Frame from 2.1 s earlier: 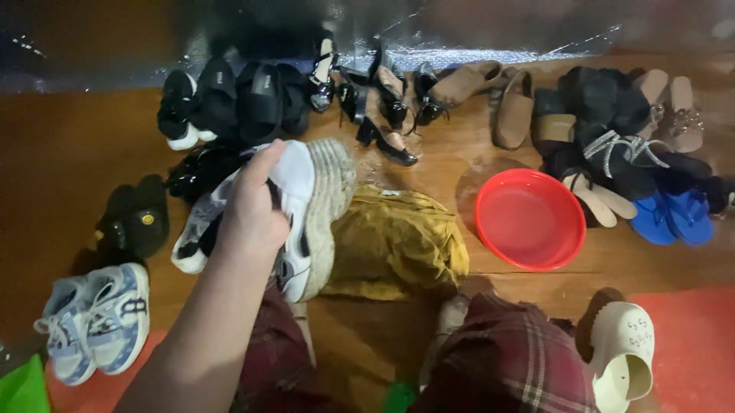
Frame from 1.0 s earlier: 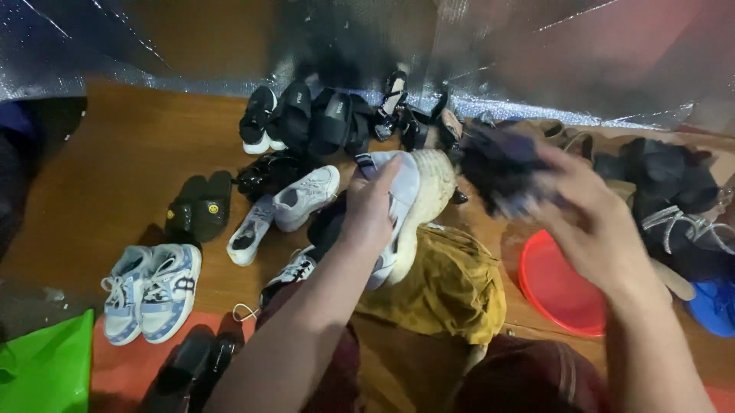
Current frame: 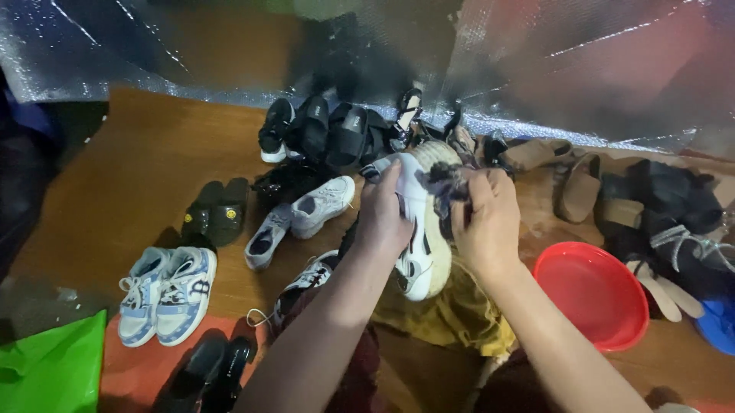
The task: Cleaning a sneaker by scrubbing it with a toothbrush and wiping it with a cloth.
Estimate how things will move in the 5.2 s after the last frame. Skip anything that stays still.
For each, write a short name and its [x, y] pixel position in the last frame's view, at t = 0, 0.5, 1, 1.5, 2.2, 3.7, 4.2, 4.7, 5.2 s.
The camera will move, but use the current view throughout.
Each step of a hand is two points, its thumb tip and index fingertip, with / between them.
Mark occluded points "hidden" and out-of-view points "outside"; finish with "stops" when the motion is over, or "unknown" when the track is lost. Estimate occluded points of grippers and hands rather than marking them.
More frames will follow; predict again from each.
white and black chunky sneaker: [420, 227] [418, 234] [417, 205] [442, 233] [448, 238] [436, 206] [432, 200] [436, 209] [426, 194]
dark frayed cleaning rag: [450, 184] [448, 195] [498, 206] [490, 225] [488, 211] [489, 192] [487, 211] [476, 235] [479, 225]
left hand: [390, 165]/[406, 163] [402, 146]/[396, 159] [412, 148]/[407, 162] [464, 207]/[447, 224] [444, 221]/[444, 203] [415, 161]/[403, 173] [418, 161]/[406, 176] [432, 169]/[418, 183] [413, 167]/[410, 183]
right hand: [454, 206]/[461, 188] [450, 209]/[442, 192] [505, 198]/[505, 182] [475, 210]/[473, 196] [476, 204]/[485, 186] [489, 203]/[492, 197] [479, 212]/[484, 194] [462, 228]/[466, 212] [472, 202]/[480, 188]

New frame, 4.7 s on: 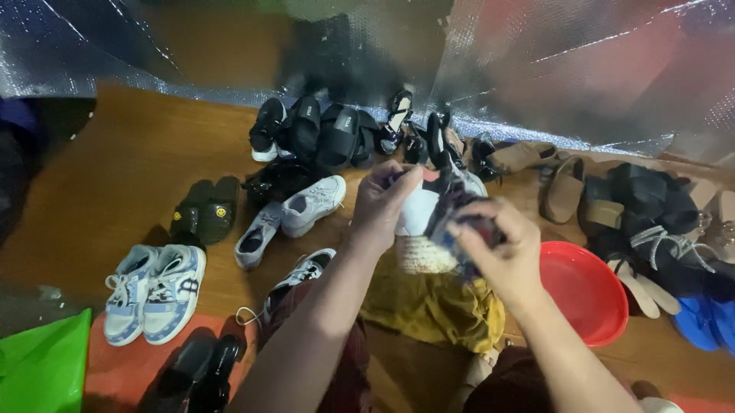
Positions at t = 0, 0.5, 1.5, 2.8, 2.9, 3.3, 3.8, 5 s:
white and black chunky sneaker: [430, 206] [421, 191] [447, 178] [466, 168] [469, 166] [449, 156] [421, 169] [440, 144]
dark frayed cleaning rag: [469, 232] [472, 222] [469, 249] [511, 215] [507, 217] [545, 178] [449, 185] [453, 215]
left hand: [426, 167]/[412, 181] [408, 165]/[405, 180] [405, 163]/[401, 175] [430, 208]/[417, 172] [438, 204]/[430, 175] [427, 186]/[434, 187] [420, 175]/[423, 179] [430, 168]/[422, 170]
right hand: [455, 225]/[459, 209] [464, 200]/[472, 186] [490, 174]/[463, 181] [467, 226]/[494, 158] [463, 229]/[486, 163] [532, 166]/[576, 128] [444, 213]/[450, 180] [444, 239]/[452, 215]

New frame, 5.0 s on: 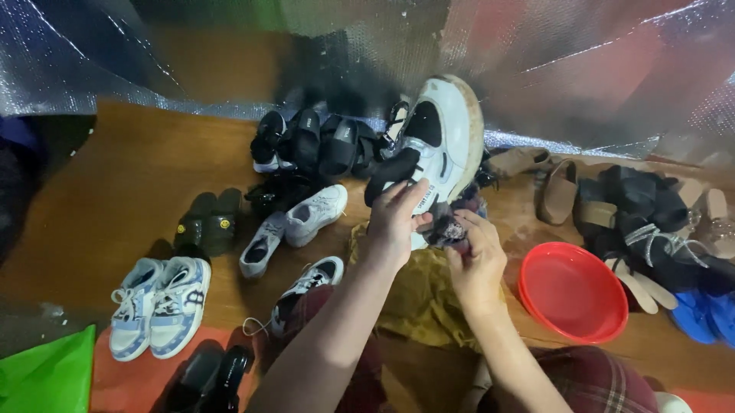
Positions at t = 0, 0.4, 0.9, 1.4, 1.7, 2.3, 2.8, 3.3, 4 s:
white and black chunky sneaker: [440, 155] [448, 161] [462, 168] [430, 172] [425, 173] [462, 208] [461, 210] [459, 221] [451, 204]
dark frayed cleaning rag: [455, 223] [480, 193] [486, 254] [480, 251] [474, 248] hidden hidden hidden [551, 146]
left hand: [432, 178]/[423, 180] [446, 191]/[444, 186] [477, 225]/[482, 206] [463, 226]/[461, 206] [463, 232]/[462, 197] [428, 194]/[427, 170] [441, 196]/[414, 165] [437, 194]/[440, 183] [453, 211]/[434, 151]
right hand: [447, 247]/[454, 223] [483, 192]/[492, 177] [489, 176]/[480, 202] [447, 195]/[454, 212] [459, 187]/[455, 207] [501, 196]/[499, 207] [507, 199]/[489, 220] [495, 205]/[489, 228] [551, 142]/[568, 118]

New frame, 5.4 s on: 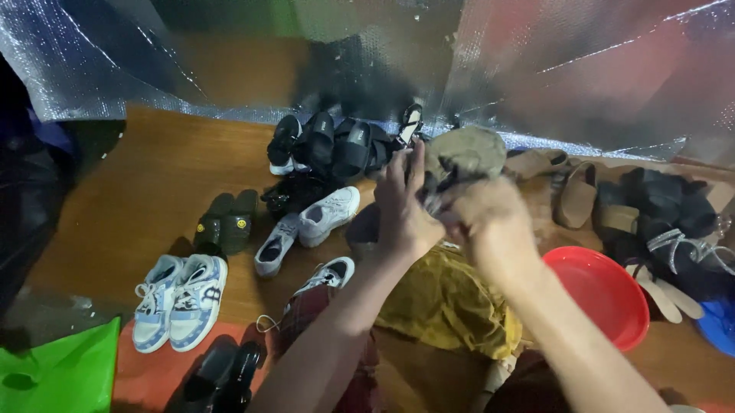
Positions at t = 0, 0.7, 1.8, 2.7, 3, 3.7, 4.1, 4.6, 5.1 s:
white and black chunky sneaker: [462, 163] [441, 169] [435, 198] [424, 200] [424, 168] [425, 165] [393, 165] [406, 162] [415, 175]
dark frayed cleaning rag: [448, 201] [506, 213] [524, 154] [433, 149] [453, 212] [456, 195] [444, 238] [443, 213] [520, 226]
left hand: [447, 214]/[424, 141] [445, 207]/[395, 136] [435, 183]/[414, 138] [425, 157]/[410, 141] [414, 149]/[382, 134] [419, 153]/[385, 140] [347, 123]/[334, 134] [362, 140]/[363, 135] [351, 138]/[364, 136]
right hand: [452, 212]/[457, 211] [533, 179]/[530, 177] [514, 163]/[538, 144] [417, 184]/[428, 140] [412, 241]/[410, 211] [437, 227]/[427, 202] [427, 280]/[419, 249] [448, 241]/[447, 229] [529, 209]/[541, 199]

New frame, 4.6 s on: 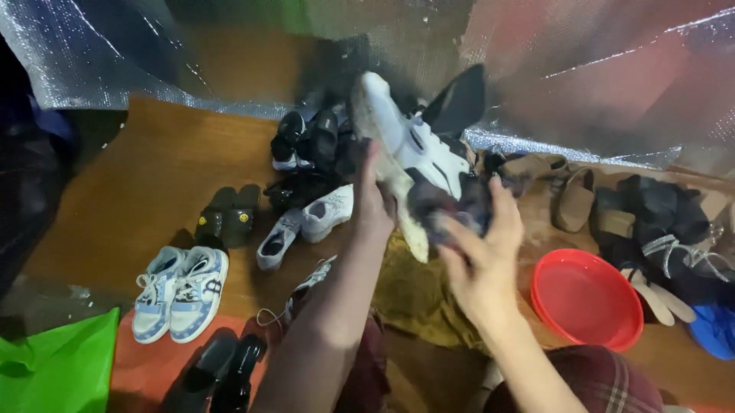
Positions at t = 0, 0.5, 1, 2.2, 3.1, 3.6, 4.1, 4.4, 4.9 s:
white and black chunky sneaker: [413, 158] [422, 171] [435, 183] [433, 173] [453, 167] [418, 202] [471, 166] [507, 152] [479, 168]
dark frayed cleaning rag: [450, 209] [523, 224] [564, 189] [459, 257] [515, 237] [502, 243] [521, 233] [531, 261] [522, 234]
left hand: [371, 135]/[370, 130] [361, 133]/[371, 132] [380, 152]/[404, 142] [446, 157]/[397, 130] [398, 125]/[429, 120] [368, 130]/[404, 139] [396, 144]/[417, 153] [438, 145]/[448, 154] [443, 175]/[448, 155]
right hand: [454, 237]/[454, 224] [533, 208]/[545, 198] [573, 188]/[601, 154] [454, 247]/[477, 199] [506, 192]/[485, 187] [480, 209]/[474, 203] [471, 207]/[465, 206] [465, 201]/[455, 202] [527, 185]/[515, 189]

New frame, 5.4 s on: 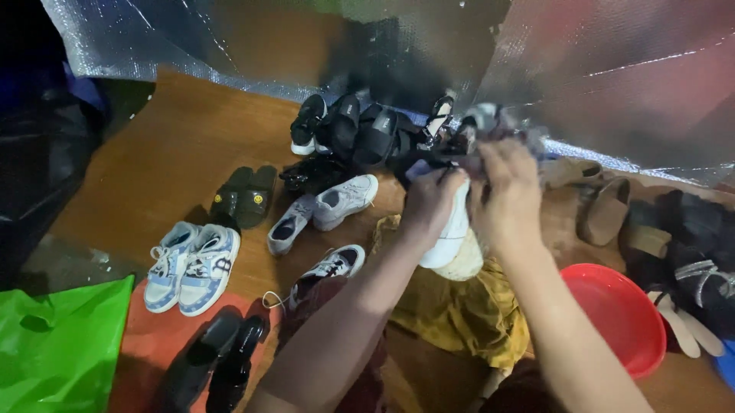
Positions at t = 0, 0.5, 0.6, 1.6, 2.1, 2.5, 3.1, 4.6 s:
white and black chunky sneaker: [455, 218] [467, 151] [468, 139] [477, 196] [478, 180] [469, 171] [475, 172] [497, 147]
dark frayed cleaning rag: [501, 138] [466, 233] [463, 226] [540, 131] [467, 232] [513, 212] [467, 206] [551, 186]
left hand: [469, 173]/[469, 182] [447, 147]/[448, 154] [450, 140]/[446, 145] [470, 155]/[465, 161] [439, 162]/[450, 165] [457, 144]/[446, 150] [476, 160]/[451, 160] [526, 207]/[530, 178]
right hand: [483, 170]/[485, 142] [458, 252]/[454, 236] [482, 244]/[476, 222] [534, 168]/[542, 142] [458, 266]/[466, 238] [523, 241]/[524, 220] [469, 238]/[471, 216] [536, 191]/[540, 182]

